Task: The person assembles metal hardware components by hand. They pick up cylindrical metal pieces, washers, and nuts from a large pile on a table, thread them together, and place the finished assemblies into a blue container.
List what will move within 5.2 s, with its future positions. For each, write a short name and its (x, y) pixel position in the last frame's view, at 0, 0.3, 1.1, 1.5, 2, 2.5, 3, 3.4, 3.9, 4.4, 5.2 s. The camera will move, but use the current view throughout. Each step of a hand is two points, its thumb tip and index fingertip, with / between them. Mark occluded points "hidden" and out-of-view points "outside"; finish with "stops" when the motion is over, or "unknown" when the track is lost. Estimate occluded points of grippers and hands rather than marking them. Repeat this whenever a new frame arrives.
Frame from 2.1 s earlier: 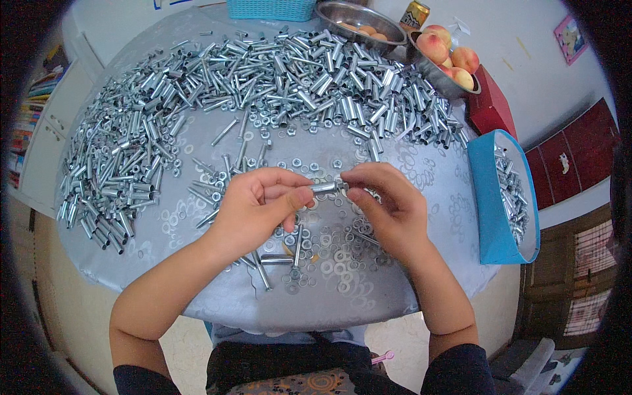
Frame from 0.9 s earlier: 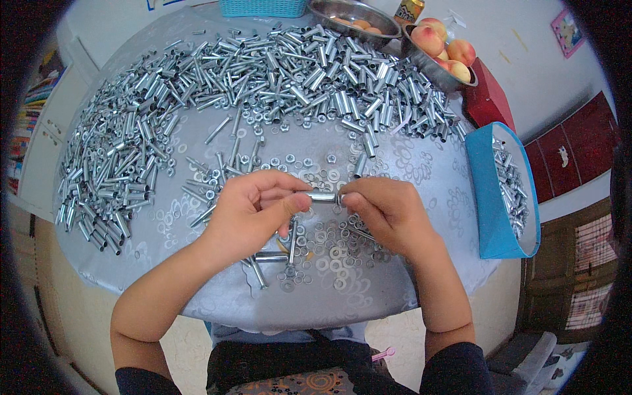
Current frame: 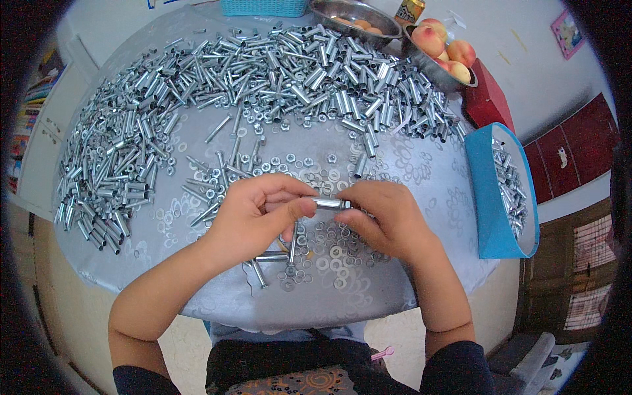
metal sleeve: (360, 165) (360, 165) (360, 165) (360, 165) (360, 165) (360, 165) (360, 175) (343, 194) (330, 195) (327, 192) (352, 179)
left hand: (307, 208)/(313, 198) (308, 211)/(312, 200) (300, 208)/(303, 190) (306, 217)/(303, 203) (308, 234)/(314, 194) (301, 210)/(300, 166) (238, 174)/(256, 159) (252, 200)/(249, 188) (291, 189)/(299, 175) (275, 165)/(282, 150) (288, 184)/(293, 173)
right hand: (338, 219)/(341, 199) (337, 219)/(344, 203) (336, 203)/(342, 206) (343, 206)/(344, 202) (356, 185)/(358, 230) (461, 129)/(446, 126) (361, 184)/(358, 170) (341, 205)/(337, 188) (341, 201)/(338, 179) (341, 206)/(342, 179) (360, 192)/(367, 169)

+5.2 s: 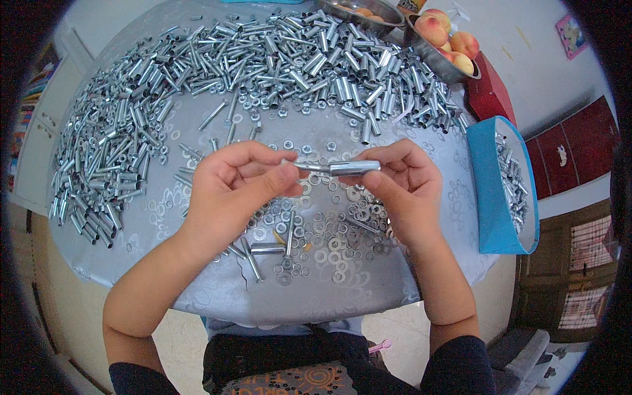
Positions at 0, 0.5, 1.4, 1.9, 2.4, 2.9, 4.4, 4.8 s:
metal sleeve: (354, 168) (358, 162) (304, 152) (302, 148) (309, 160) (319, 178) (306, 155) (312, 163)
steel bolt: (307, 166) (315, 170) (310, 151) (307, 147) (314, 160) (322, 178) (311, 155) (317, 162)
flat washer: hidden hidden hidden (336, 166) (342, 165) (350, 173) (323, 152) (329, 159)
left hand: (286, 171)/(291, 160) (295, 188)/(297, 173) (285, 164)/(291, 155) (284, 158)/(290, 150) (290, 169)/(296, 160) (299, 183)/(306, 175) (284, 160)/(296, 162) (291, 166)/(302, 167)
right hand: (362, 181)/(370, 157) (366, 173)/(374, 155) (351, 180)/(352, 162) (346, 175)/(340, 157) (352, 170)/(355, 159) (353, 171)/(352, 159) (376, 160)/(373, 148) (349, 165)/(343, 150)

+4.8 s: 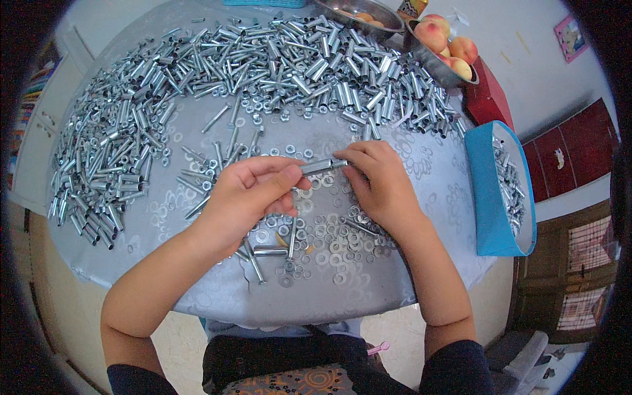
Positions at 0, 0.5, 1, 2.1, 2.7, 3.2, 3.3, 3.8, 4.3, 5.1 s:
metal sleeve: (315, 167) (315, 167) (314, 170) (322, 192) (321, 183) (316, 181) (315, 180) (318, 183) (317, 184) (324, 195)
steel bolt: (319, 166) (319, 167) (317, 170) (325, 192) (324, 183) (319, 181) (318, 180) (320, 183) (319, 184) (327, 195)
flat washer: (331, 163) (330, 165) (330, 168) (338, 193) (336, 183) (333, 180) (331, 179) (336, 184) (332, 187) (341, 197)
small spring washer: hidden hidden (340, 170) (346, 191) (339, 182) (335, 180) (333, 179) (338, 185) (335, 187) hidden
hex nut: hidden hidden hidden hidden hidden (351, 173) (351, 173) (345, 186) (340, 189) (347, 199)
left hand: (293, 169)/(304, 171) (295, 170)/(303, 172) (293, 172)/(303, 173) (304, 194)/(311, 188) (300, 185)/(308, 184) (297, 184)/(303, 179) (296, 183)/(302, 179) (298, 183)/(303, 174) (298, 184)/(305, 177) (305, 195)/(312, 186)
right hand: (349, 169)/(344, 154) (354, 173)/(351, 162) (347, 179)/(345, 170) (351, 194)/(348, 180) (352, 176)/(352, 157) (354, 184)/(355, 163) (353, 186)/(352, 164) (344, 192)/(342, 178) (342, 202)/(344, 178) (339, 213)/(342, 197)

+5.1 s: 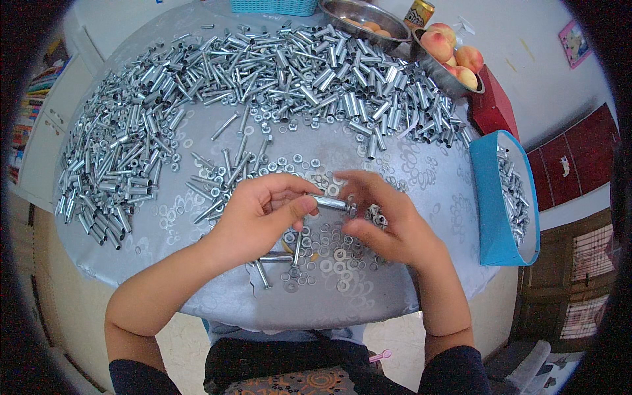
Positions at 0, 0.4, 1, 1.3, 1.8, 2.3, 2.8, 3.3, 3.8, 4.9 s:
metal sleeve: (276, 257) (276, 257) (276, 257) (276, 257) (276, 257) (276, 257) (276, 257) (272, 250) (283, 238) (272, 270)
steel bolt: (298, 244) (298, 244) (298, 244) (298, 244) (298, 244) (298, 244) (298, 244) (297, 250) (360, 195) (350, 200)
left hand: (311, 204)/(318, 195) (310, 203)/(317, 194) (311, 203)/(318, 194) (312, 204)/(320, 196) (313, 205)/(317, 196) (312, 219)/(317, 199) (292, 196)/(306, 186) (280, 262)/(270, 248) (290, 249)/(284, 234) (279, 287)/(274, 257)
right hand: (344, 222)/(347, 206) (343, 223)/(346, 195) (346, 216)/(347, 202) (348, 211)/(345, 206) (346, 208)/(349, 206) (371, 188)/(367, 225) (502, 141)/(486, 133) (315, 257)/(303, 247) (350, 221)/(360, 184) (350, 202)/(355, 172)

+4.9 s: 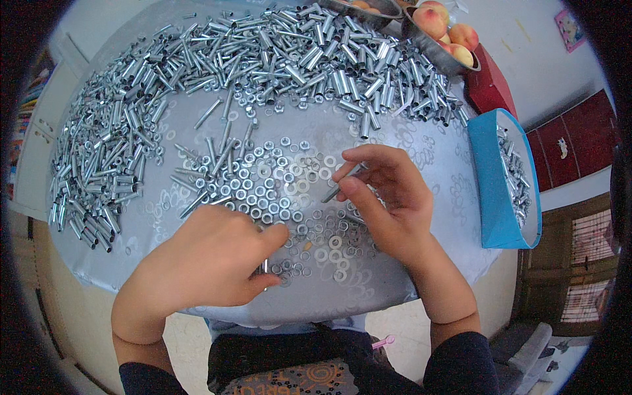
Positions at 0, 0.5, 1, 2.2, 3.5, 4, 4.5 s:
metal sleeve: (265, 263) (287, 226) (311, 190) (280, 164) (281, 163) (280, 162) (293, 177)
steel bolt: (343, 184) (350, 201) (357, 183) (281, 170) (283, 167) (283, 166) (295, 180)
flat washer: hidden hidden hidden hidden hidden (314, 208) (307, 196)
left hand: (273, 280)/(266, 249) (289, 232)/(287, 214) (293, 183)/(298, 182) (280, 164)/(287, 142) (276, 157)/(283, 142) (272, 156)/(281, 142) (281, 169)/(291, 163)
right hand: (344, 187)/(347, 153) (357, 205)/(352, 185) (376, 187)/(373, 162) (348, 190)/(339, 161) (322, 200)/(312, 189) (322, 211)/(319, 202) (322, 209)/(325, 190)

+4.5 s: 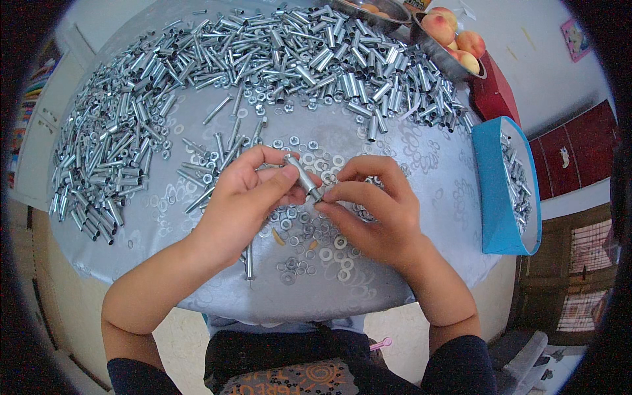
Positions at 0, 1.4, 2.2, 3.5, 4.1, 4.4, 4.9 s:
metal sleeve: (301, 176) (318, 167) (325, 191) (312, 159) (323, 181) (324, 180) (323, 188)
steel bolt: (303, 179) (321, 164) (327, 190) (314, 156) (326, 179) (327, 179) (325, 187)
flat washer: (315, 196) (327, 155) (336, 188) (323, 148) (337, 175) (337, 173) (337, 183)
small spring washer: hidden (338, 173) (342, 184) (325, 147) (339, 174) (339, 172) (339, 183)
hex nut: hidden hidden hidden (312, 217) (356, 167) (349, 166) (344, 181)
left hand: (290, 168)/(300, 162) (309, 192)/(309, 179) (311, 207)/(311, 192) (299, 180)/(297, 167) (307, 202)/(307, 186) stops
right hand: (329, 208)/(334, 190) (349, 177)/(350, 168) (346, 195)/(350, 168) (317, 225)/(311, 211) (362, 181)/(361, 164) (357, 189)/(354, 171) (356, 192)/(352, 173)

